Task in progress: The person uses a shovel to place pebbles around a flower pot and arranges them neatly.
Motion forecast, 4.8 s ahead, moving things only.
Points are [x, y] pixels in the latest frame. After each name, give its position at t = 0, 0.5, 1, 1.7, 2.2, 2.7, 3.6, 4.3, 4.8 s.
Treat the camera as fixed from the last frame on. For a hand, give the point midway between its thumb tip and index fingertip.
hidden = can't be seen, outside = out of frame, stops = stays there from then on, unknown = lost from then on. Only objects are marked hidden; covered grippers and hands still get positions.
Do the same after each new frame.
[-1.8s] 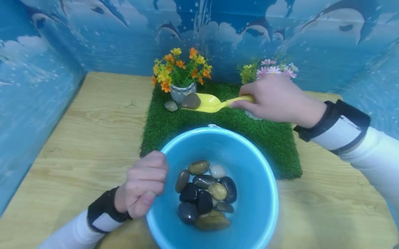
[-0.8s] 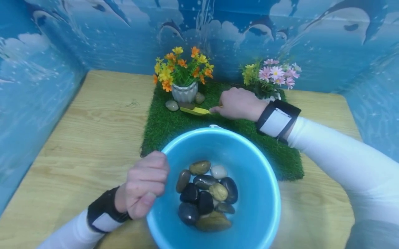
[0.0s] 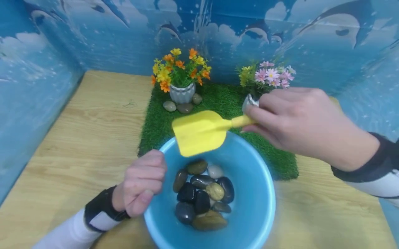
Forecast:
yellow plastic shovel: [206, 143] [215, 171] [201, 197] [201, 187] [216, 125] [215, 103] [205, 107] [218, 96] [216, 121]
speckled tan pebble: [215, 191] [215, 190] [186, 213] [179, 205] [195, 128] [200, 99] [191, 102] [193, 110] [193, 110]

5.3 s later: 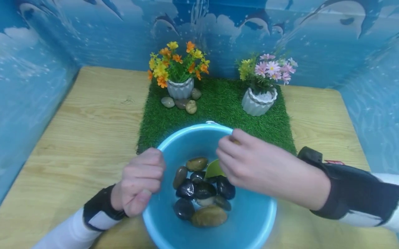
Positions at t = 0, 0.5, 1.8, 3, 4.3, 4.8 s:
yellow plastic shovel: [212, 145] [210, 177] [206, 177] [210, 97] [212, 92] [217, 111]
glossy black pebble: [204, 190] [202, 196] [178, 192] [197, 94] [187, 102] [187, 102]

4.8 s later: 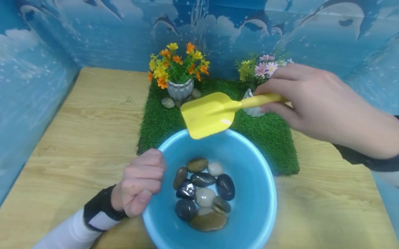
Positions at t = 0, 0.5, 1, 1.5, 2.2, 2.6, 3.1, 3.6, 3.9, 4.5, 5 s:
yellow plastic shovel: [217, 112] [211, 162] [201, 180] [196, 188] [198, 186] [202, 177] [213, 157] [215, 141] [210, 147] [212, 141] [223, 102]
angular black pebble: [186, 189] [186, 189] [182, 192] [178, 200] [173, 207] [175, 197] [184, 170] [187, 148] [181, 155] [180, 145] [197, 94]
round dark gray pebble: [186, 210] [186, 210] [186, 210] [187, 214] [187, 222] [185, 217] [189, 195] [189, 171] [184, 179] [184, 170] [193, 110]
left hand: [147, 195] [147, 196] [147, 195] [147, 196] [148, 196] [147, 196] [147, 196] [157, 188] [157, 189] [156, 192] [156, 192]
right hand: [257, 103] [232, 149] [225, 171] [216, 177] [221, 170] [226, 160] [247, 145] [248, 136] [245, 140] [246, 135] [254, 104]

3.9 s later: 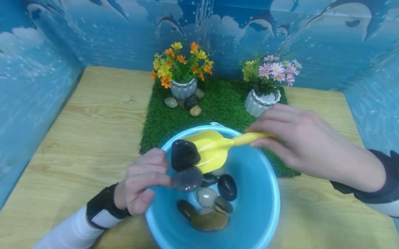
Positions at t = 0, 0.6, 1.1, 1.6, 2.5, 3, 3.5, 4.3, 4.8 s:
yellow plastic shovel: [213, 147] [216, 141] [227, 102] [228, 97] [229, 96] [225, 84] [216, 154] [206, 164] [200, 179]
angular black pebble: [185, 154] [184, 144] [202, 93] [211, 90] [209, 98] stops
round dark gray pebble: [188, 179] [188, 169] [198, 110] [206, 100] [208, 111] stops
oval olive-brown pebble: [199, 165] [199, 165] [199, 165] [199, 165] [199, 165] [199, 165] [199, 165] [191, 176] [181, 191]
right hand: [249, 141] [251, 136] [258, 104] [250, 100] [249, 97] [262, 86] [245, 148] [233, 162] [223, 177]

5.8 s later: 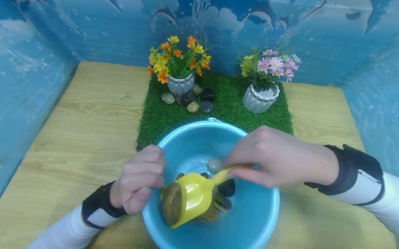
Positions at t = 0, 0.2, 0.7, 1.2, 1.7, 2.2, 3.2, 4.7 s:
yellow plastic shovel: [199, 194] [203, 190] [225, 106] [221, 89] [218, 93] [229, 82] [212, 161] [197, 193]
oval olive-brown pebble: [172, 203] [176, 198] [200, 102] [206, 84] [201, 92] stops
large off-white pebble: [205, 193] [205, 193] [205, 193] [205, 193] [205, 193] [205, 193] [205, 193] [174, 224]
right hand: [224, 175] [234, 169] [266, 100] [241, 89] [233, 94] [248, 84] [230, 147] [222, 166]

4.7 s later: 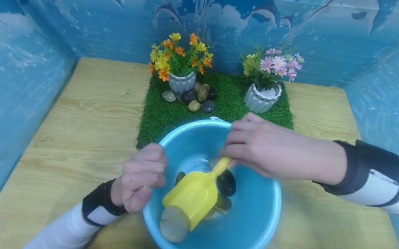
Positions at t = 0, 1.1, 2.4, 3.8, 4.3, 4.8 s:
yellow plastic shovel: [198, 193] [199, 184] [212, 129] [184, 99] [205, 113] [209, 156]
large off-white pebble: [175, 224] [179, 215] [182, 137] hidden [171, 107] [171, 107]
right hand: [224, 166] [222, 159] [247, 114] [211, 105] [243, 105] [234, 144]

